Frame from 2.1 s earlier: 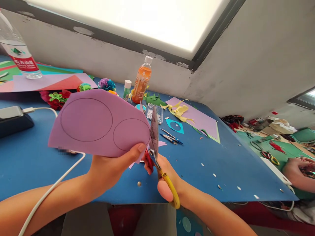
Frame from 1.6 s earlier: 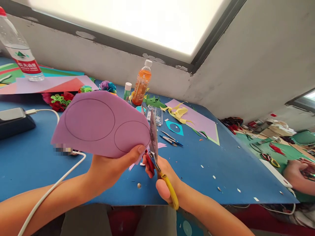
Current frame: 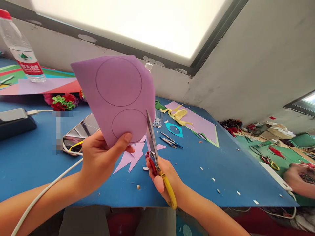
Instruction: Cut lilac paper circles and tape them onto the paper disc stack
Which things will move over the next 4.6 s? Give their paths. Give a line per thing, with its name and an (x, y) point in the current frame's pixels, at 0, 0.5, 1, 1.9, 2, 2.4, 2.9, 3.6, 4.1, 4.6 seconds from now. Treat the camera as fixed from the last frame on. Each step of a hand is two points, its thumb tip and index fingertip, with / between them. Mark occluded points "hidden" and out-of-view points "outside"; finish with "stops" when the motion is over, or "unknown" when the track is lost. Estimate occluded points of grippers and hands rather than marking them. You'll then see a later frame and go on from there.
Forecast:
lilac paper with traced circles: (121, 98) (126, 92) (140, 103) (139, 107) (140, 107) (143, 106) (146, 104) (144, 105) (141, 109) (149, 126)
left hand: (129, 135)/(127, 139) (125, 128)/(123, 132) (132, 138)/(130, 148) (138, 141)/(135, 148) (137, 141)/(135, 147) (133, 139)/(131, 146) (128, 133)/(126, 137) (123, 125)/(121, 123) (118, 120)/(118, 117) (128, 134)/(122, 144)
right hand: (150, 153)/(148, 165) (144, 167)/(149, 170) unknown

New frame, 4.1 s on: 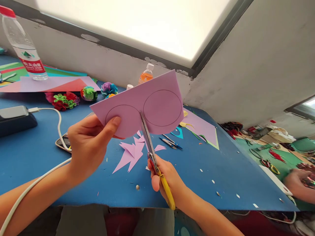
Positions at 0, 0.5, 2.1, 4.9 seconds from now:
lilac paper with traced circles: (142, 108) (149, 125) (142, 129) (137, 132)
left hand: (119, 118)/(118, 115) (128, 133)/(122, 143) (126, 126)/(125, 131) (134, 139)/(128, 157)

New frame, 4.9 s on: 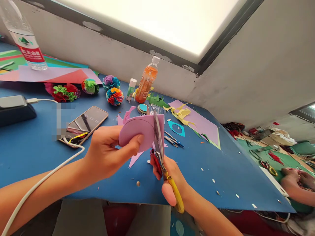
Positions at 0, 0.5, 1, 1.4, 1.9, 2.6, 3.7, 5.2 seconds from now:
scissors with red and yellow handles: hidden (159, 159) (160, 159) (160, 161) (159, 160) (161, 161) (159, 159) (168, 131)
lilac paper with traced circles: (143, 128) (142, 123) (137, 126) (135, 125) (130, 116) (129, 122) (157, 128) (130, 146)
small lilac paper disc: hidden hidden hidden hidden hidden hidden (132, 127) (128, 113)
left hand: (139, 136)/(133, 154) (135, 130)/(132, 147) (141, 140)/(128, 157) (140, 139)/(131, 154) (135, 133)/(124, 150) (143, 144)/(134, 160) (132, 126)/(128, 143) (128, 118)/(125, 114)

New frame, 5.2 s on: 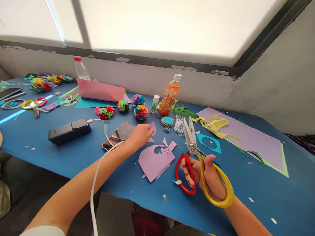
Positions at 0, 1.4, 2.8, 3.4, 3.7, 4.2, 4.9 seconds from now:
scissors with red and yellow handles: (193, 151) (198, 156) (228, 169) (192, 163) (192, 167) (190, 167) (192, 174)
lilac paper with traced circles: (155, 162) (164, 145) (183, 157) (167, 125) (173, 132) (178, 142) (181, 151)
left hand: (152, 134)/(149, 129) (156, 145)/(157, 147) (173, 146)/(169, 145) (154, 125)/(152, 124) (167, 138)/(163, 132) (171, 148)/(170, 142) (174, 158)/(174, 155)
right hand: (214, 154)/(178, 164) (220, 164)/(182, 169) (257, 196)/(199, 174) (201, 169)/(185, 175) (194, 163)/(182, 172) (185, 165)/(180, 173) (185, 163)/(177, 173)

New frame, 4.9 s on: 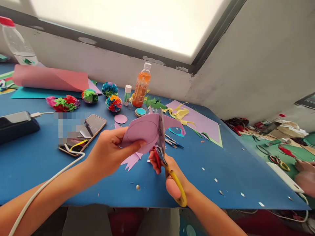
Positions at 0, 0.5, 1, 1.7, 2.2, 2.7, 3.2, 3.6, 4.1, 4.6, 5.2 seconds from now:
scissors with red and yellow handles: (161, 155) (162, 158) (162, 161) (160, 160) (159, 160) (159, 156) (161, 158) (162, 159) (160, 160) (158, 160) (152, 159)
lilac paper with traced circles: (148, 132) (147, 134) (144, 138) (141, 141) (132, 150) (129, 133) (133, 139) (132, 144) (127, 144) (119, 142) (106, 142)
left hand: (143, 142)/(143, 140) (137, 132)/(134, 143) (139, 138)/(134, 155) (136, 136)/(132, 150) (129, 136)/(127, 146) (131, 121)/(129, 118) (138, 137)/(128, 152) (142, 143)/(134, 158) (140, 142)/(138, 144) (130, 143)/(131, 141) (118, 144)/(106, 148)

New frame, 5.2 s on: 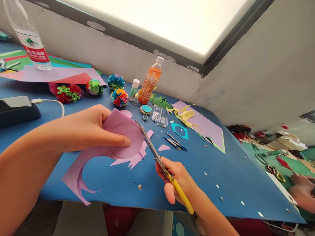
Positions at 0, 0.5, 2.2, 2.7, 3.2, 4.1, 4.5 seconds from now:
scissors with red and yellow handles: (159, 161) (170, 157) (166, 164) (166, 162) (165, 162) (158, 157) (155, 156)
lilac paper with traced circles: (116, 139) hidden hidden hidden (123, 132) (112, 121) (110, 120)
right hand: (152, 182)/(162, 177) (194, 188)/(162, 170) (168, 205)/(152, 164) (167, 179)/(154, 167) (152, 174)/(155, 169) (153, 172)/(160, 176) (152, 175)/(160, 176)

